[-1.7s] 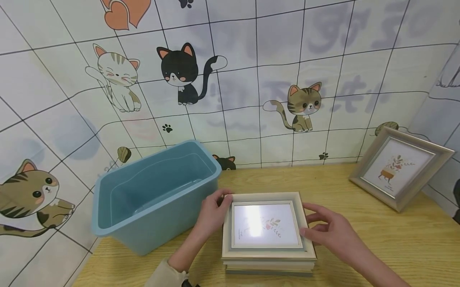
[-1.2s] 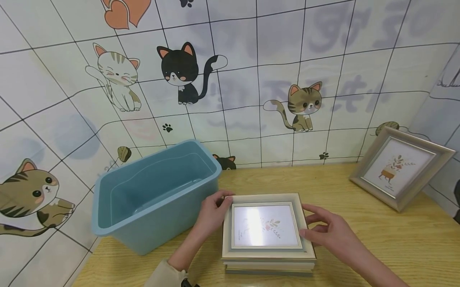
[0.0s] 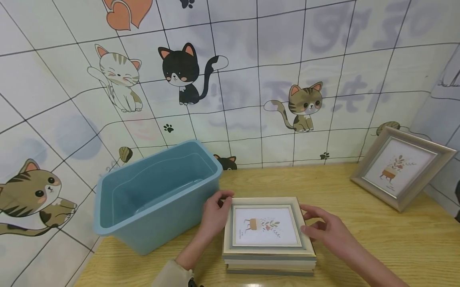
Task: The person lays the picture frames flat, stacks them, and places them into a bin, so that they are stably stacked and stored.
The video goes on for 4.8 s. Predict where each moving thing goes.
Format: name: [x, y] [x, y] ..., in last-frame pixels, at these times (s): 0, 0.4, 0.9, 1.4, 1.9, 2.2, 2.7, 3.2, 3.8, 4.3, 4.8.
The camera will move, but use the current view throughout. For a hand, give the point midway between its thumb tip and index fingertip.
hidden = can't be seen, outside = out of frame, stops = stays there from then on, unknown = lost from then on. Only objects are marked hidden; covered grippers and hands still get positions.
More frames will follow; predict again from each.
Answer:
champagne-silver picture frame: [398, 167] [398, 167] [398, 167] [398, 167] [398, 167] [398, 167] [398, 167] [397, 166] [395, 169] [394, 170] [391, 175]
right hand: [304, 216] [305, 217] [310, 209] [381, 159] [438, 123] [439, 125] [428, 131] [428, 131] [426, 137] [426, 140] [427, 146]

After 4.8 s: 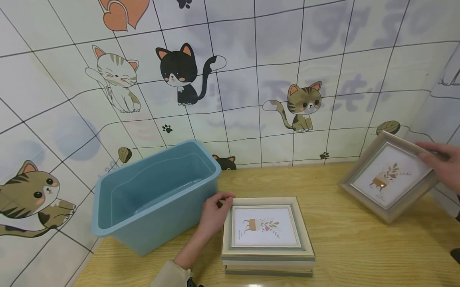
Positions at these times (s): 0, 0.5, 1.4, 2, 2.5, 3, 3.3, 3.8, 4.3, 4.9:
champagne-silver picture frame: [390, 175] [380, 177] [360, 180] [334, 192] [310, 212] [290, 222] [286, 226] [286, 227] [287, 225] [291, 218]
left hand: [236, 198] [236, 198] [233, 196] [235, 192] [248, 186] [258, 180] [263, 185] [266, 189] [268, 192] [268, 197]
right hand: [427, 145] [418, 146] [398, 148] [370, 156] [340, 169] [317, 178] [312, 181] [311, 182] [315, 181] [321, 177]

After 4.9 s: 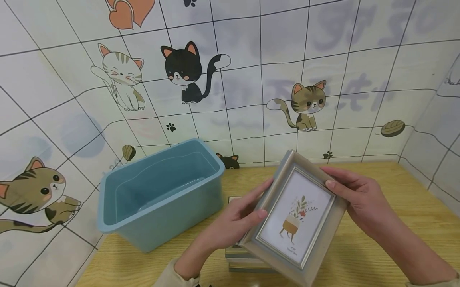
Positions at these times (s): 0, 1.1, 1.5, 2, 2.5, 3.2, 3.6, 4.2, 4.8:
champagne-silver picture frame: [295, 217] [298, 196] [293, 192] [284, 194] [280, 201] [271, 215] stops
left hand: [273, 195] [257, 193] [251, 188] [241, 182] [237, 179] [235, 185] stops
right hand: [326, 176] [338, 169] [335, 171] [327, 178] [322, 190] [313, 211] [312, 213] stops

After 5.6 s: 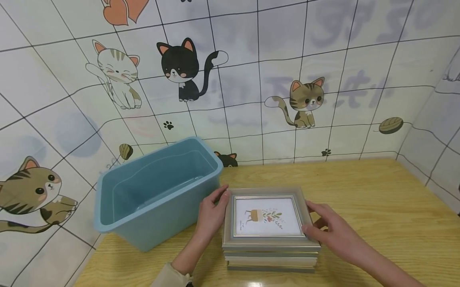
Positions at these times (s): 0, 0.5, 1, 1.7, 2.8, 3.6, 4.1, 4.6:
blue plastic bin: [159, 190] [159, 190] [159, 190] [159, 190] [159, 190] [158, 189] [160, 188] [172, 182]
left hand: [230, 188] [230, 189] [230, 190] [223, 193] [139, 194] [113, 194] [115, 195] [130, 189]
right hand: [306, 215] [306, 215] [307, 215] [311, 206] [252, 155] [208, 164] [206, 160] [221, 157]

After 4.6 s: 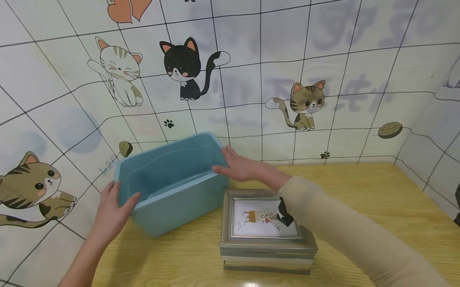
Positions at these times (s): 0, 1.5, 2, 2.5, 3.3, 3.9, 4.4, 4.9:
blue plastic bin: [172, 181] [215, 171] [224, 169] [242, 166] [259, 163] stops
left hand: [130, 187] [173, 171] unknown
right hand: [221, 157] [261, 156] [271, 156] [288, 156] [306, 156] [311, 154] [323, 185] [306, 211]

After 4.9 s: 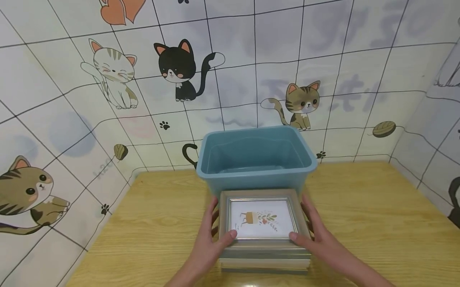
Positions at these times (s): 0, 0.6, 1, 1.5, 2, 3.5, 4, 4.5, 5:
cream picture frame with blue-grey trim: [265, 256] [265, 256] [265, 256] [265, 256] [265, 256] [266, 262] [268, 261] [275, 258] [272, 225]
champagne-silver picture frame: [263, 219] [263, 219] [263, 219] [263, 219] [263, 219] [262, 222] [265, 219] [270, 210] [266, 177]
stack of white and gold-edged picture frames: [264, 265] [264, 265] [264, 265] [264, 265] [264, 264] [266, 268] [269, 268] [276, 271] [272, 241]
left hand: [228, 211] [229, 212] [229, 212] [229, 213] [229, 213] [229, 217] [229, 210] [227, 199] [219, 168]
right hand: [302, 210] [299, 211] [299, 211] [299, 212] [300, 212] [302, 216] [305, 210] [319, 200] [323, 167]

